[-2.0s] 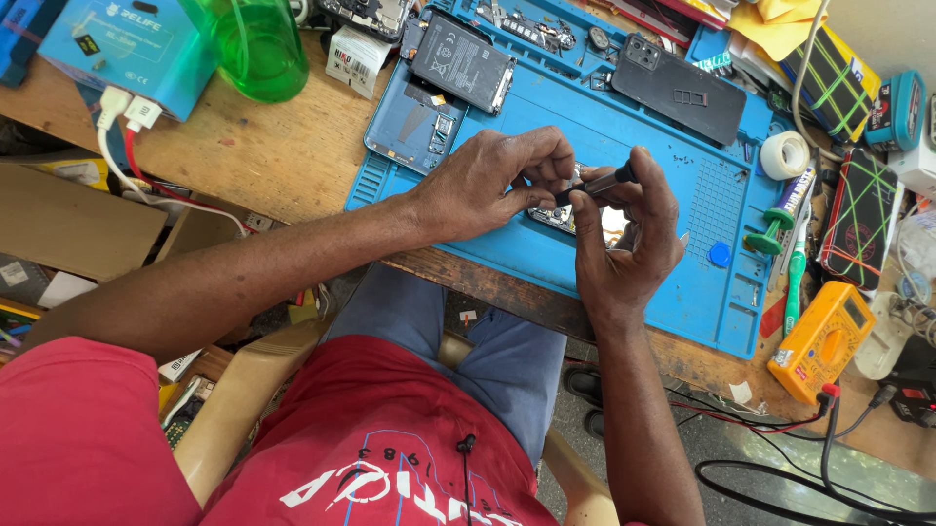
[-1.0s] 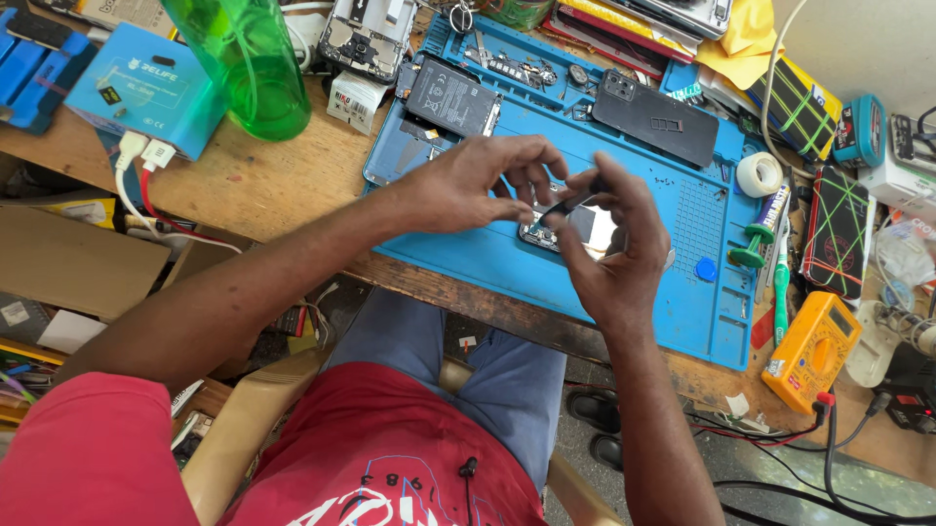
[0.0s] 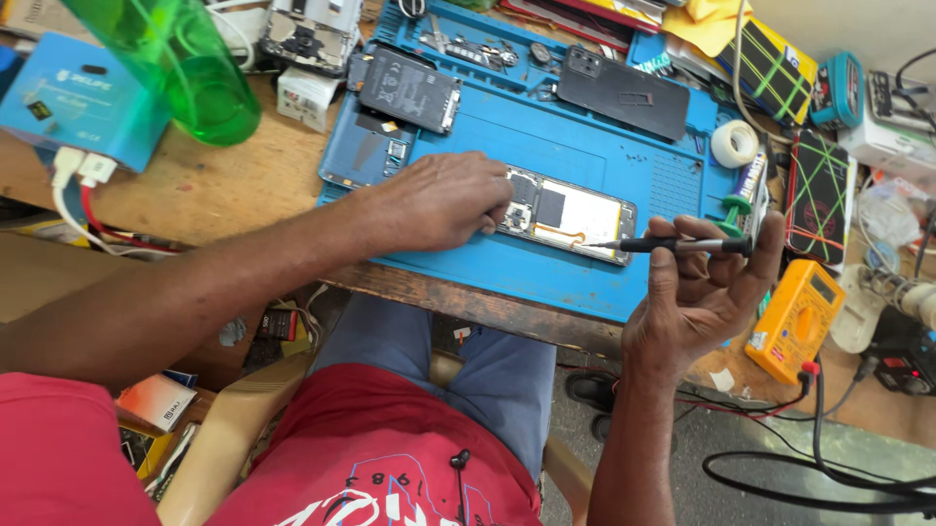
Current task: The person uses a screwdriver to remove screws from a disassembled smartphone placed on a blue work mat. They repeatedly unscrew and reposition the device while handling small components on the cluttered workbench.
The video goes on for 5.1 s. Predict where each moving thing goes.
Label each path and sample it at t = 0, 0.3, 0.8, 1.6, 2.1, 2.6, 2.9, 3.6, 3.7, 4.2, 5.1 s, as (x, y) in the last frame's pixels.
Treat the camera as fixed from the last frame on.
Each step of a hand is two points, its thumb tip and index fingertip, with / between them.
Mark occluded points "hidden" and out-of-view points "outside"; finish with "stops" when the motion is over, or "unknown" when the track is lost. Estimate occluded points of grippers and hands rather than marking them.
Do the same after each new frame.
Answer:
black precision screwdriver: (680, 244) (682, 268) (667, 273) (662, 271) (660, 268) (662, 271) (669, 274) (684, 283) (688, 282) (682, 282) (547, 160)
left hand: (489, 221)/(487, 218) (493, 224)/(484, 215) (434, 223)/(435, 213) (485, 223)/(484, 213) (478, 214)/(478, 212) (478, 230)/(476, 212) (505, 214)/(499, 191) (620, 156)/(620, 160) (629, 154)/(623, 158) (624, 155)/(625, 154) (459, 238)/(483, 147)
right hand: (653, 252)/(768, 230) (646, 270)/(715, 248) (641, 283)/(716, 245) (640, 277)/(740, 258) (637, 275)/(736, 259) (635, 276)/(738, 257) (644, 280)/(750, 260) (660, 289)/(772, 268) (661, 289)/(774, 268) (664, 285)/(772, 262) (533, 170)/(591, 112)

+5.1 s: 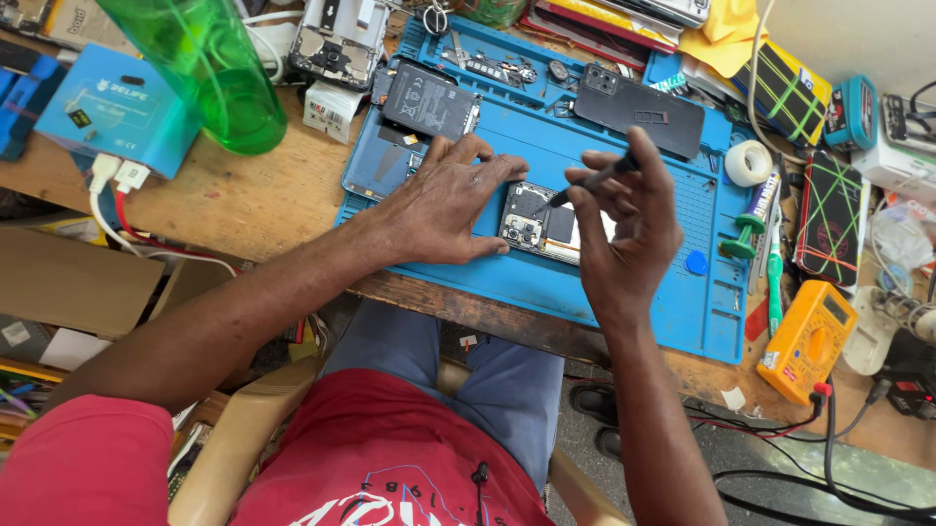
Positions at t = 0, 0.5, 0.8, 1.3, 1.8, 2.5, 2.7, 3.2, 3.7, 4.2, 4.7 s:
black precision screwdriver: (589, 183) (554, 167) (554, 166) (547, 163) (549, 162) (552, 159) (555, 158) (543, 147) (554, 147) (553, 152) (547, 153)
left hand: (497, 251)/(524, 168) (499, 254)/(521, 171) (500, 253)/(520, 169) (496, 245)/(514, 159) (497, 244)/(514, 162) (498, 244)/(514, 161) (496, 244)/(513, 164) (541, 180)/(559, 116) (537, 188)/(565, 108) (542, 194)/(563, 118) (544, 192)/(553, 125)
right hand: (574, 191)/(634, 141) (542, 177)/(588, 114) (543, 176)/(591, 118) (525, 173)/(569, 113) (526, 170)/(573, 109) (524, 173)/(570, 113) (522, 170)/(570, 111) (533, 161)/(549, 90) (540, 162)/(565, 99) (535, 172)/(564, 107) (533, 180)/(562, 105)

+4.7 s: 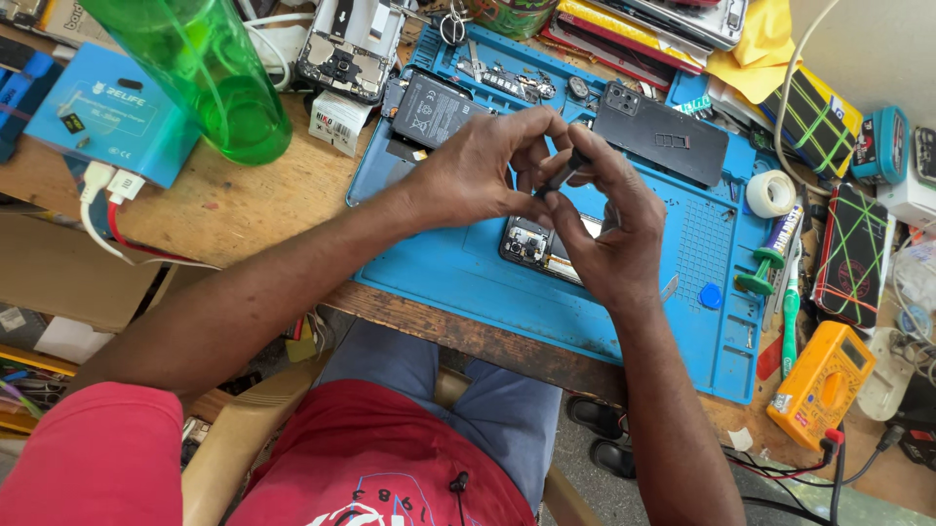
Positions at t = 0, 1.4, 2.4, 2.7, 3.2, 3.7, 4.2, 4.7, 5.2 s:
black precision screwdriver: (559, 177) (868, 268) (723, 256) (682, 262) (664, 259) (650, 259) (668, 246) (669, 257) (671, 257)
left hand: (553, 215)/(566, 146) (667, 215)/(664, 219) (546, 274)/(585, 204) (558, 281)/(607, 232) (553, 277)/(594, 238) (574, 277)/(617, 229) (648, 279)/(699, 210) (642, 289)/(680, 222) (650, 287)/(698, 231)
right hand: (542, 202)/(578, 129) (816, 264)/outside (695, 259)/(790, 236) (656, 267)/(736, 236) (635, 265)/(715, 232) (628, 267)/(683, 228) (652, 253)/(690, 218) (658, 259)/(692, 221) (648, 264)/(704, 226)

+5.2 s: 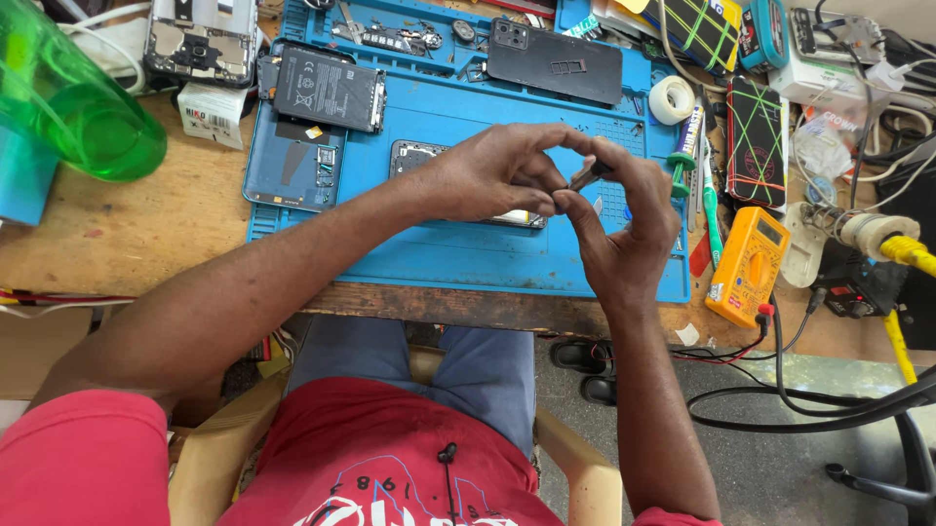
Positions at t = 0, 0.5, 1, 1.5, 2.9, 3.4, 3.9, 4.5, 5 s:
black precision screwdriver: (579, 181) (578, 192) (609, 190) (704, 217) (577, 191) (591, 186) (580, 184) stops
left hand: (566, 218)/(600, 148) (515, 215)/(525, 211) (521, 221)/(525, 219) (583, 140)/(580, 149) (551, 217)/(588, 148) (572, 219)/(603, 142) (570, 220)/(598, 140) (565, 225)/(593, 159) (523, 213)/(529, 217)
right hand: (560, 195)/(601, 141) (554, 212)/(609, 143) (583, 206)/(674, 148) (671, 219)/(796, 209) (561, 202)/(599, 145) (573, 196)/(605, 139) (574, 195)/(602, 132) (579, 195)/(616, 139) (575, 198)/(612, 142)

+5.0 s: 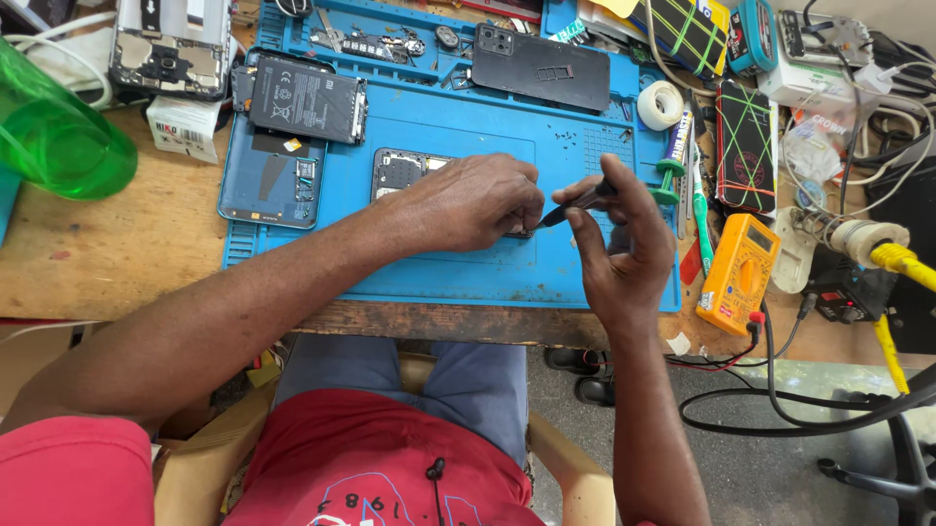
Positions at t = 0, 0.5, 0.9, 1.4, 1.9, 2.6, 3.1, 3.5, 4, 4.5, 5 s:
black precision screwdriver: (573, 203) (575, 205) (614, 202) (692, 228) (583, 180) (571, 181) (577, 168) (582, 171) (578, 178) (574, 177) (595, 175)
left hand: (515, 225)/(521, 230) (515, 222)/(521, 226) (524, 229)/(524, 224) (573, 152)/(576, 153) (491, 252)/(505, 168) (505, 240)/(529, 167) (566, 208)/(598, 125) (551, 204)/(579, 131) (526, 196)/(552, 169) (509, 209)/(518, 208) (517, 216)/(519, 209)
right hand: (567, 212)/(605, 158) (561, 220)/(619, 157) (591, 212)/(693, 166) (663, 230)/(785, 227) (565, 190)/(628, 142) (549, 198)/(599, 132) (569, 176)/(607, 123) (567, 183)/(619, 129) (562, 196)/(616, 136) (545, 204)/(618, 136) (567, 196)/(665, 131)

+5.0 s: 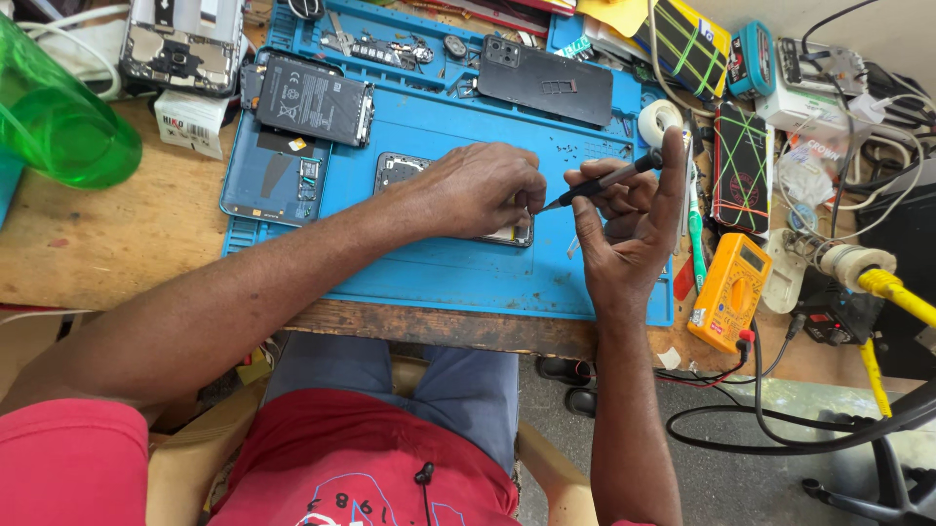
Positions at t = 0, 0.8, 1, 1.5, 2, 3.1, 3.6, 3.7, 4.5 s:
black precision screwdriver: (603, 181) (610, 176) (591, 172) (578, 162) (604, 156) (591, 162) (584, 164) (577, 166) (732, 156)
left hand: (523, 219)/(525, 212) (519, 218)/(531, 159) (491, 259)/(512, 174) (499, 241)/(522, 168) (589, 200)/(615, 123) (569, 201)/(593, 131) (533, 197)/(558, 162) (520, 191)/(535, 181) (580, 153)/(588, 160)
right hand: (573, 201)/(673, 142) (590, 186)/(668, 141) (571, 184)/(640, 136) (554, 176)/(608, 116) (586, 166)/(627, 109) (577, 175)/(621, 119) (563, 180)/(616, 118) (560, 183)/(618, 114) (701, 161)/(821, 144)

